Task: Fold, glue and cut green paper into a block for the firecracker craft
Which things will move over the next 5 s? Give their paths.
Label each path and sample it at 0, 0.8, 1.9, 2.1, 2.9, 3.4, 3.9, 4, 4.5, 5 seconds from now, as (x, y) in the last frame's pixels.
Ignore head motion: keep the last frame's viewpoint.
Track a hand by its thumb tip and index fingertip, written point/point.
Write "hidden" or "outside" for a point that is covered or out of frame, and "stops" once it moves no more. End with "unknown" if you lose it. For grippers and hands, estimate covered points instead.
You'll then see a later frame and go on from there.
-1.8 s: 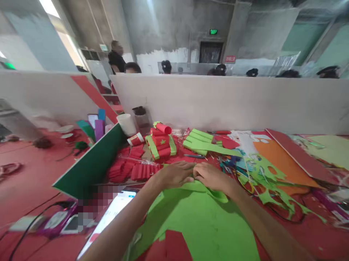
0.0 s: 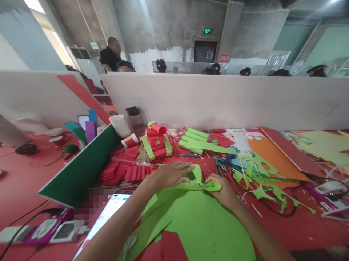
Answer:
green paper block with stick frame: (194, 181) (192, 180) (189, 179) (186, 178) (183, 176) (182, 176) (187, 164) (185, 167) (179, 177) (181, 177)
left hand: (190, 181)/(196, 167) (190, 181)/(196, 167) (190, 183)/(196, 169) (188, 182)/(189, 165) (177, 184)/(185, 182) (158, 173)/(156, 167) (162, 164)/(174, 165) (166, 164)/(177, 161) (161, 161)/(175, 160) (165, 168)/(173, 158)
right hand: (202, 188)/(204, 188) (202, 172)/(202, 169) (187, 187)/(189, 160) (188, 188)/(186, 162) (195, 185)/(191, 164) (196, 182)/(191, 164) (203, 173)/(200, 156) (201, 175)/(197, 158) (195, 183)/(190, 165) (196, 183)/(190, 165)

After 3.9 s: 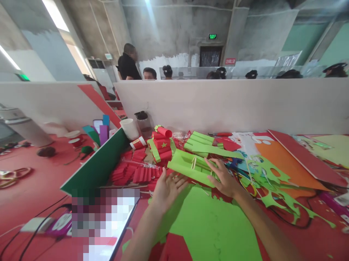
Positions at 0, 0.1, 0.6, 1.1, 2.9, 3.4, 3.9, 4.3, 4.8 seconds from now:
green paper block with stick frame: (192, 167) (190, 170) (185, 180) (186, 180) stops
left hand: (168, 167)/(180, 168) (172, 166)/(182, 164) (167, 164)/(181, 163) (171, 170)/(179, 161) (182, 170)/(181, 161) (181, 168)/(183, 166) unknown
right hand: (208, 177)/(205, 160) (206, 179)/(202, 162) (201, 187)/(196, 168) stops

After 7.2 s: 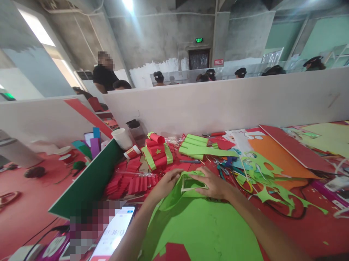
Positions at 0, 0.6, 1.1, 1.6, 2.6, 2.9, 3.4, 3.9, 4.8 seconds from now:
green paper block with stick frame: (186, 185) (187, 185) (187, 183) (187, 184) (192, 183) stops
left hand: (182, 175)/(184, 172) (168, 208)/(176, 199) (173, 186)/(175, 184) (178, 192)/(174, 186) (189, 185)/(185, 171) (193, 189)/(190, 172) (190, 190)/(190, 173) (189, 189)/(190, 172) (184, 193)/(191, 174)
right hand: (196, 192)/(189, 175) (196, 192)/(189, 175) (197, 190)/(189, 176) (196, 190)/(189, 176) (195, 190)/(188, 177) (194, 191)/(189, 172) (193, 191)/(187, 170) (191, 191)/(186, 169) (189, 195)/(186, 171)

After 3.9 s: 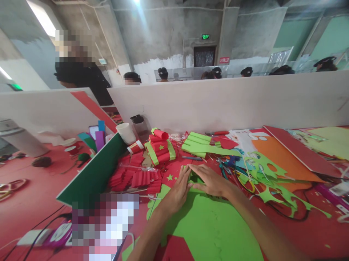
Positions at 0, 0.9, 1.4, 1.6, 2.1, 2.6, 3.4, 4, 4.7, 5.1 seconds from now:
green paper block with stick frame: (195, 179) (194, 179) (190, 178) (190, 176) (203, 171) (203, 166) (202, 163) stops
left hand: (191, 185)/(193, 169) (186, 189)/(194, 171) (183, 179)/(183, 167) (180, 174)/(183, 166) (192, 166)/(194, 155) (203, 184)/(198, 159) (205, 180)/(201, 167) (204, 180)/(199, 179) (203, 179)/(197, 180) (197, 176)/(196, 180)
right hand: (193, 188)/(189, 166) (191, 191)/(189, 168) (189, 189)/(188, 169) (191, 184)/(189, 165) (206, 159)/(198, 162) (210, 156)/(200, 158) stops

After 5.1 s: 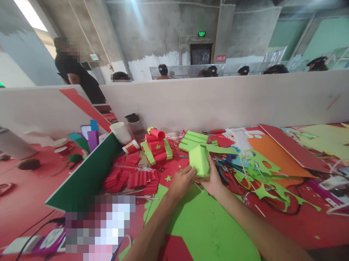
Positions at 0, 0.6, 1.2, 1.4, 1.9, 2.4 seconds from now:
green paper block with stick frame: (199, 162) (197, 163) (196, 164) (197, 165) (195, 167) (195, 169)
left hand: (195, 175)/(193, 179) (195, 175)/(193, 167) (191, 167)/(190, 156) (194, 171)/(191, 157) (189, 177)/(195, 166) (185, 167)/(187, 160)

